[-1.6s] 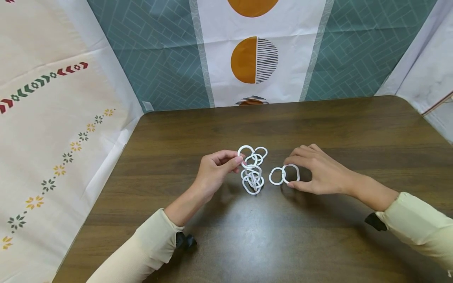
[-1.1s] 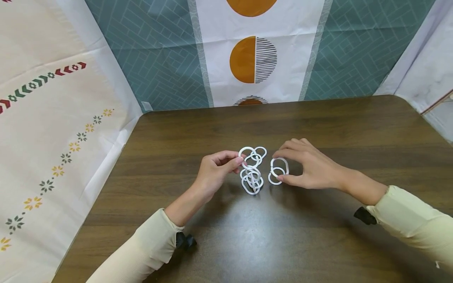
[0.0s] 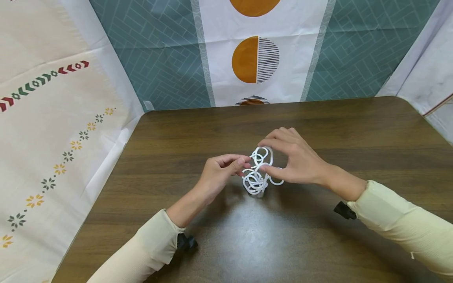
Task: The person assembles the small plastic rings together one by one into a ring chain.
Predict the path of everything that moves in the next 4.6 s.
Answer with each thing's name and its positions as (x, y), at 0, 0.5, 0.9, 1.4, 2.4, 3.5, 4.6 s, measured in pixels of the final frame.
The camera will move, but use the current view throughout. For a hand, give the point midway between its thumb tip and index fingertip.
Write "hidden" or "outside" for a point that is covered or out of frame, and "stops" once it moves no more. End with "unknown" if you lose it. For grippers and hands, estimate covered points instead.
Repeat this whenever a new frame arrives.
white plastic ring: (264, 158) (259, 158) (255, 155) (250, 151) (249, 151) (252, 154) hidden
white plastic ring: (277, 176) (277, 176) (277, 176) (277, 176) (278, 177) (279, 152) (259, 162)
right hand: (258, 158) (253, 159) (252, 158) (269, 154) (273, 175) (276, 154) (255, 165)

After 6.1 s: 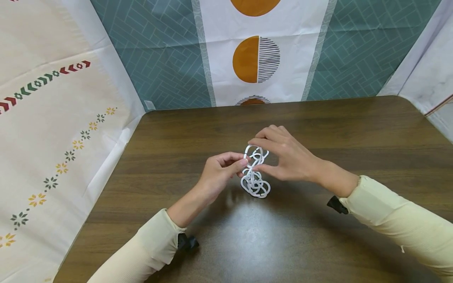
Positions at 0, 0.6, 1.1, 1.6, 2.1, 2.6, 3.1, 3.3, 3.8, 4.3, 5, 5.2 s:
white plastic ring: (255, 159) (255, 159) (255, 159) (256, 159) (259, 154) (263, 142) (257, 135) (253, 140) (249, 150) (253, 150) (249, 160) (247, 158)
left hand: (246, 160) (241, 156) (239, 157) (238, 157) (238, 157) (240, 158) (243, 159) (243, 160) (241, 158) (238, 155) stops
right hand: (249, 158) (262, 143) (259, 152) (253, 160) (256, 156) (262, 145) (256, 140) (251, 145) (249, 153) (251, 153) (247, 162) (247, 158)

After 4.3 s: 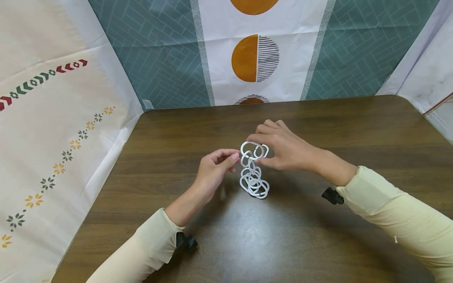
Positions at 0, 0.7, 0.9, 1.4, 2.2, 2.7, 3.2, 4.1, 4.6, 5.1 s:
white plastic ring: (252, 150) (248, 160) (246, 158) (243, 153) (238, 145) (234, 143) (235, 142) (239, 141) stops
right hand: (250, 153) (246, 162) (246, 158) (258, 140) (257, 149) (256, 152) (257, 153) (257, 149) (251, 152) (247, 153)

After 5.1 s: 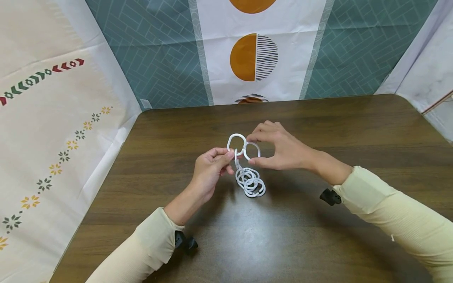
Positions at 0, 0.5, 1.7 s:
left hand: (232, 153) (234, 153) (236, 163)
right hand: (245, 154) (245, 150) (256, 143)

